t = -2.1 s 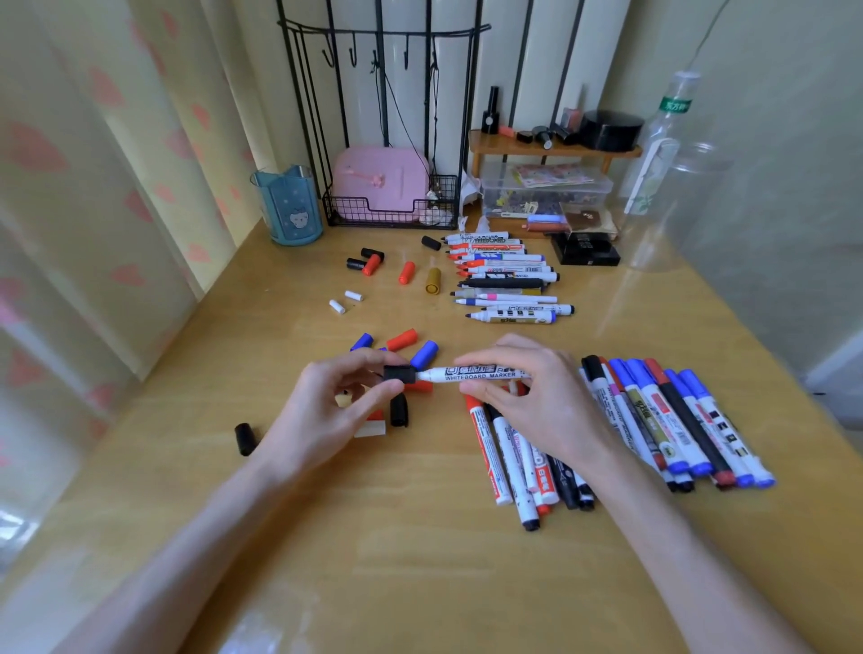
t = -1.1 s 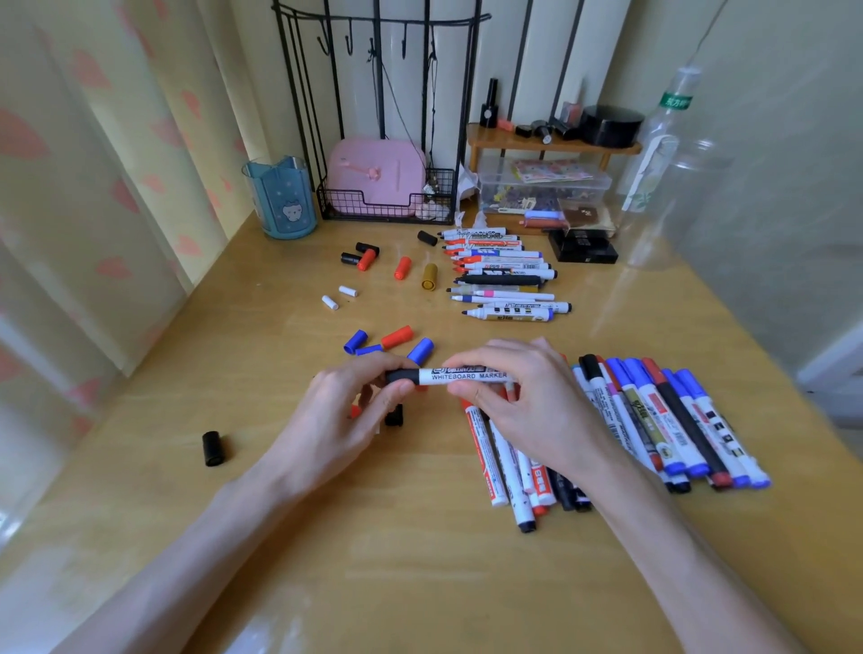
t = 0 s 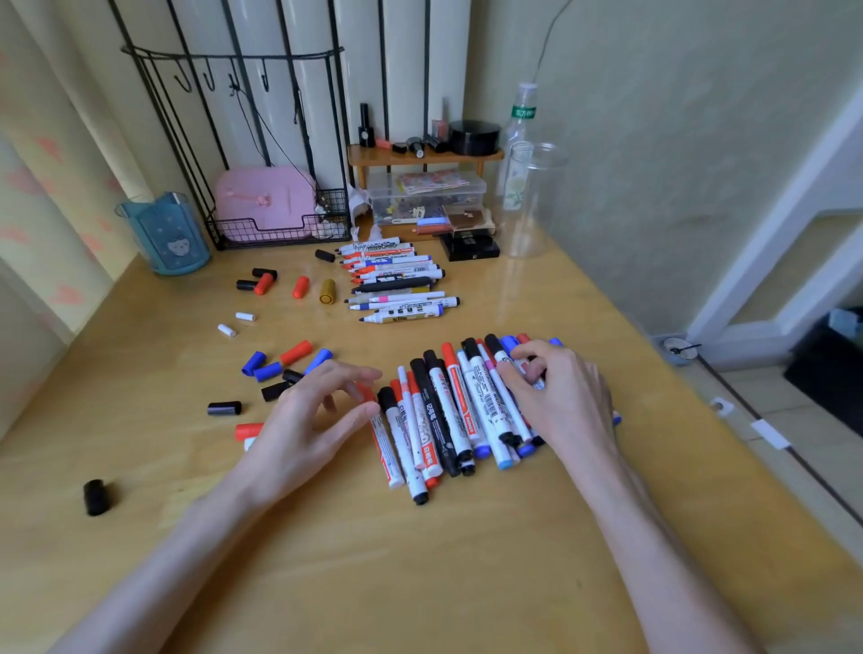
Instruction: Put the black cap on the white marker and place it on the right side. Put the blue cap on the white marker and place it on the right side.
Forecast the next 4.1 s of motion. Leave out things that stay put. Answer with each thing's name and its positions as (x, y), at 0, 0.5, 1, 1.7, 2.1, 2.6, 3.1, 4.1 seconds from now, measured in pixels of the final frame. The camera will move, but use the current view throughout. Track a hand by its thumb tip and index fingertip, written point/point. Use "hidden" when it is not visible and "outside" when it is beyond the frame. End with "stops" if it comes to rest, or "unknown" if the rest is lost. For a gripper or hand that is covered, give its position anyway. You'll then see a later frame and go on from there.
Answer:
white marker with red label: (403, 313) (403, 313) (403, 313) (400, 317) (389, 334) (352, 362) (358, 373) (388, 344)
dark blue marker cap: (268, 371) (268, 371) (268, 371) (270, 365) (271, 362) (291, 378) (302, 387) hidden
black marker cap: (224, 407) (224, 407) (224, 407) hidden hidden hidden hidden (197, 444)
left hand: (376, 405)/(380, 378) (309, 389)/(313, 368) (207, 384)/(213, 358) (267, 360)/(266, 344) (264, 369)/(262, 359) (283, 390)/(284, 377) (294, 387)/(304, 383) (319, 362)/(306, 360)
right hand: (503, 358)/(513, 352) (411, 338)/(419, 314) (393, 328)/(394, 301) (393, 320)/(395, 306) (385, 340)/(384, 326) (356, 367)/(345, 354) (362, 379)/(348, 367) (393, 350)/(388, 337)

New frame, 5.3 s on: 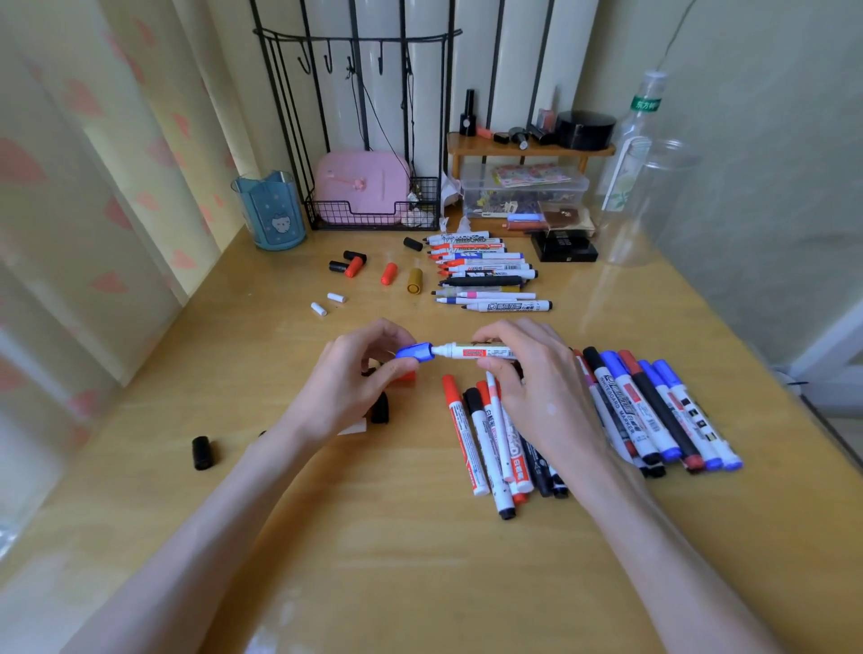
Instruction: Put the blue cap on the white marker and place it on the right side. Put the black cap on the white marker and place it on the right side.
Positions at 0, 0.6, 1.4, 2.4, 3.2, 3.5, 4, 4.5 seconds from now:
white marker with red label: (479, 352) (456, 369) (526, 355) (687, 406) (682, 410) stops
light blue marker cap: (414, 353) (400, 370) (467, 337) (659, 365) (647, 362) stops
white marker with black tip: (507, 306) (507, 306) (507, 306) (507, 306) (507, 306) (507, 306) (509, 331) (480, 332)
left hand: (413, 361)/(410, 351) (400, 378)/(409, 364) (449, 370)/(446, 323) (582, 393)/(580, 361) (470, 367)/(472, 336) (388, 357)/(391, 327) (382, 361)/(383, 331) (387, 412)/(377, 383)
right hand: (486, 359)/(479, 345) (459, 378)/(453, 363) (511, 357)/(518, 340) (679, 383)/(679, 385) (541, 347)/(545, 323) (485, 316)/(495, 288) (496, 328)/(502, 320) (470, 338)/(473, 330)

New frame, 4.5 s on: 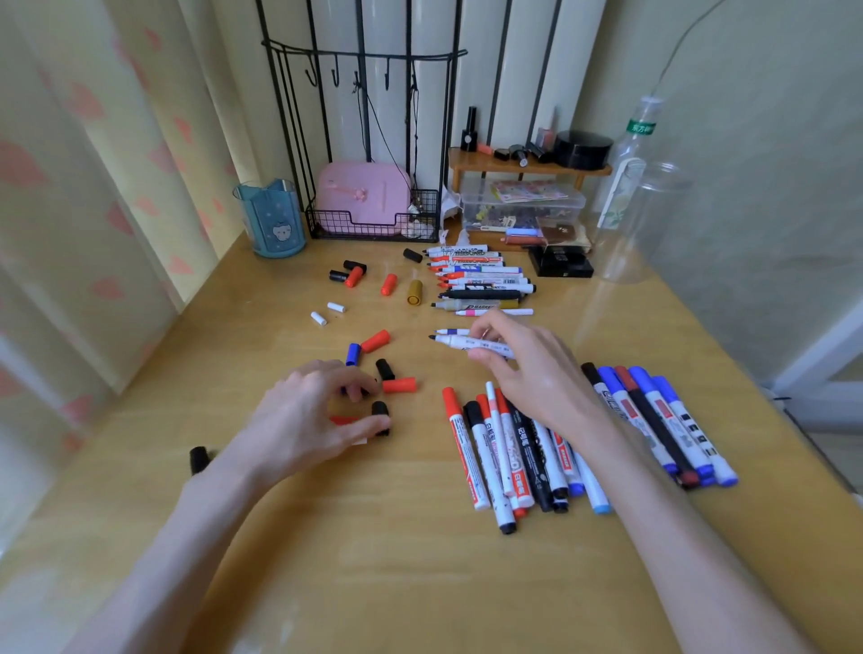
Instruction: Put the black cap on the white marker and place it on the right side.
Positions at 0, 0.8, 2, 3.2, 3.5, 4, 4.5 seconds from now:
white marker with black tip: (481, 347) (469, 379) (464, 390) (473, 384) (470, 379) (469, 379) (461, 392)
black marker cap with clip: (380, 418) (370, 368) (408, 390) (392, 431) stops
black marker cap: hidden hidden hidden (366, 390) (395, 378) (396, 379) (406, 392)
left hand: (389, 424)/(378, 395) (382, 368)/(359, 367) (412, 398)/(408, 393) (362, 392)/(357, 379) (391, 386)/(389, 378) (395, 390)/(399, 379) (412, 404)/(413, 387)
right hand: (472, 352)/(476, 344) (463, 382)/(461, 375) (453, 393)/(444, 381) (472, 391)/(462, 372) (472, 385)/(461, 365) (468, 386)/(458, 364) (451, 395)/(442, 380)

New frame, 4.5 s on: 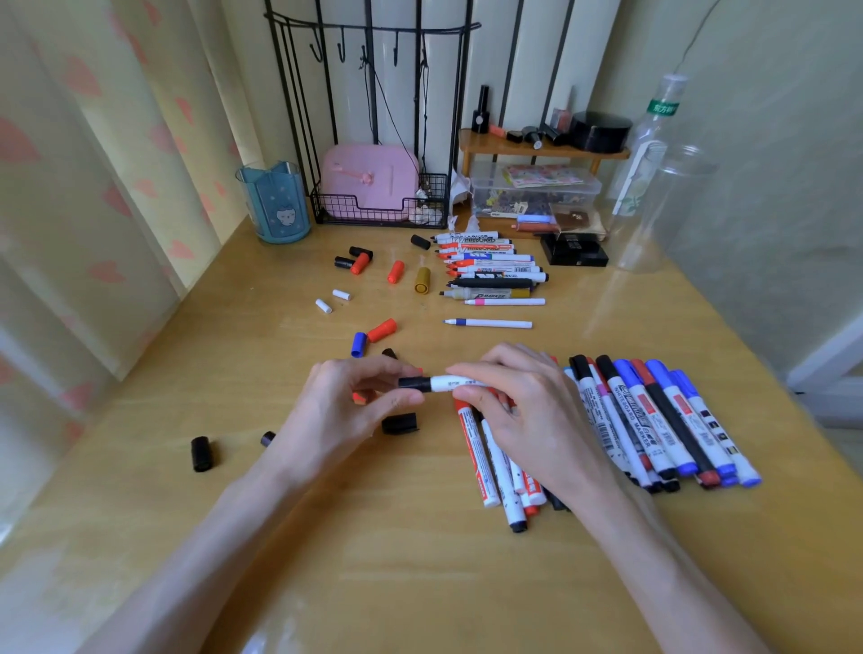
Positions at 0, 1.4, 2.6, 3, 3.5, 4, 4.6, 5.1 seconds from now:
white marker with black tip: (471, 384) (488, 355) (476, 371) (468, 376) (464, 375) (477, 362) (430, 386) (460, 366)
black marker cap: (414, 384) (382, 390) hidden hidden hidden (384, 379) stops
black marker cap: (390, 355) (390, 355) (417, 374) (416, 375) (416, 376) (383, 412) stops
black marker cap: (201, 453) (201, 453) (201, 453) (201, 453) (201, 453) (201, 453) (196, 452) (357, 362)
left hand: (420, 397)/(421, 378) (386, 396)/(390, 385) (418, 384)/(422, 375) (416, 382)/(420, 377) (415, 376)/(426, 379) (373, 375)/(387, 370) (233, 465)/(203, 424) (356, 373)/(365, 358)
right hand: (461, 388)/(452, 372) (511, 368)/(486, 343) (477, 375)/(465, 355) (466, 382)/(453, 360) (477, 380)/(457, 361) (498, 372)/(481, 347) (442, 393)/(429, 372) (466, 374)/(457, 352)

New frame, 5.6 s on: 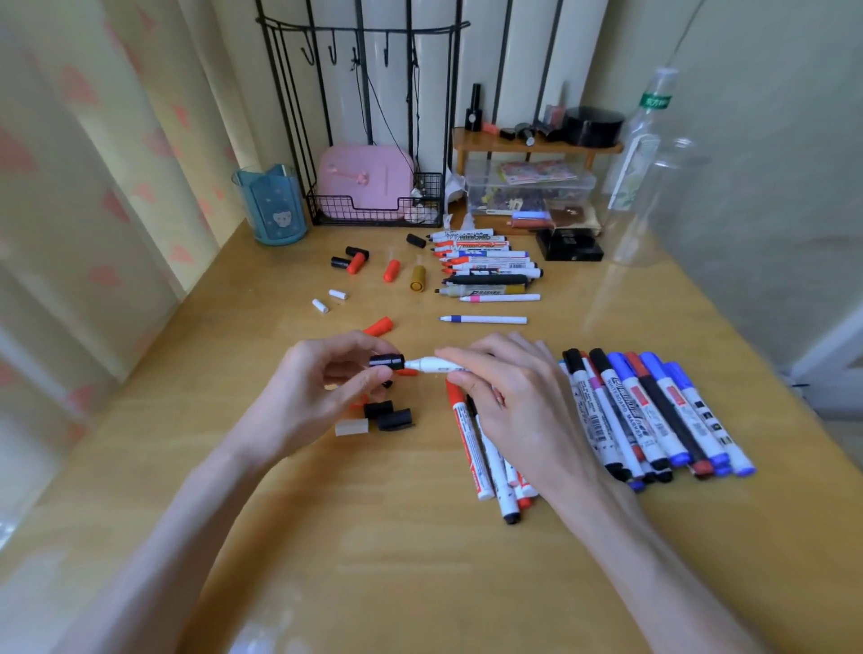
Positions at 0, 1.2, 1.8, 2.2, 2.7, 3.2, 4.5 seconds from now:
white marker with black tip: (450, 364) (473, 350) (459, 311) (458, 304) (470, 319) (463, 365) (475, 349)
black marker cap: (387, 361) hidden (397, 393) stops
black marker cap: (340, 262) (340, 262) (340, 262) (339, 261) (375, 314) (382, 367) (370, 387)
left hand: (386, 373)/(392, 360) (387, 380)/(398, 370) (339, 287)/(354, 273) (342, 270)/(342, 256) (380, 324)/(379, 312) (389, 380)/(388, 367) (380, 392)/(386, 379)
right hand: (462, 374)/(447, 350) (503, 361)/(473, 338) (455, 314)/(452, 291) (455, 304)/(450, 286) (462, 325)/(456, 300) (462, 373)/(446, 347) (495, 362)/(475, 337)

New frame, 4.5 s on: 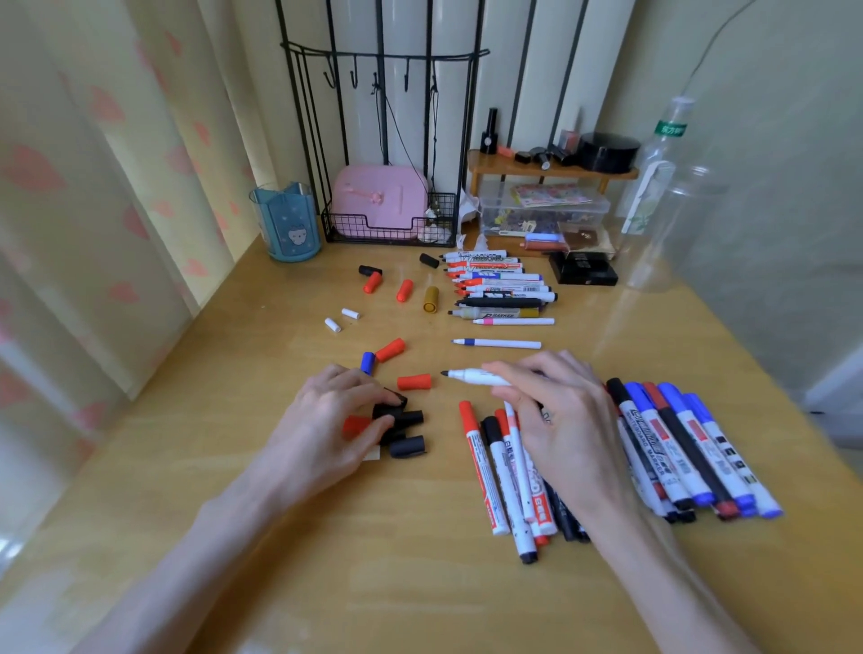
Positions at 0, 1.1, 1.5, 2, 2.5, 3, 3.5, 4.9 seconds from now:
white marker with black tip: (491, 378) (557, 342) (566, 344) (528, 356) (499, 382) (484, 411) (487, 405) (529, 363)
black marker cap: (429, 260) (429, 261) (423, 260) (439, 337) (426, 384) (431, 410) (434, 405) hidden
left hand: (394, 418)/(399, 404) (437, 269)/(425, 257) (424, 266)/(423, 249) (433, 339)/(428, 338) (420, 392)/(421, 383) (429, 408)/(434, 411) (436, 408)/(445, 395) (372, 285)/(389, 278)
right hand: (511, 391)/(492, 365) (534, 363)/(551, 323) (551, 355)/(558, 323) (527, 367)/(526, 339) (503, 389)/(494, 366) (477, 414)/(469, 392) (485, 409)/(474, 391) (535, 369)/(525, 348)

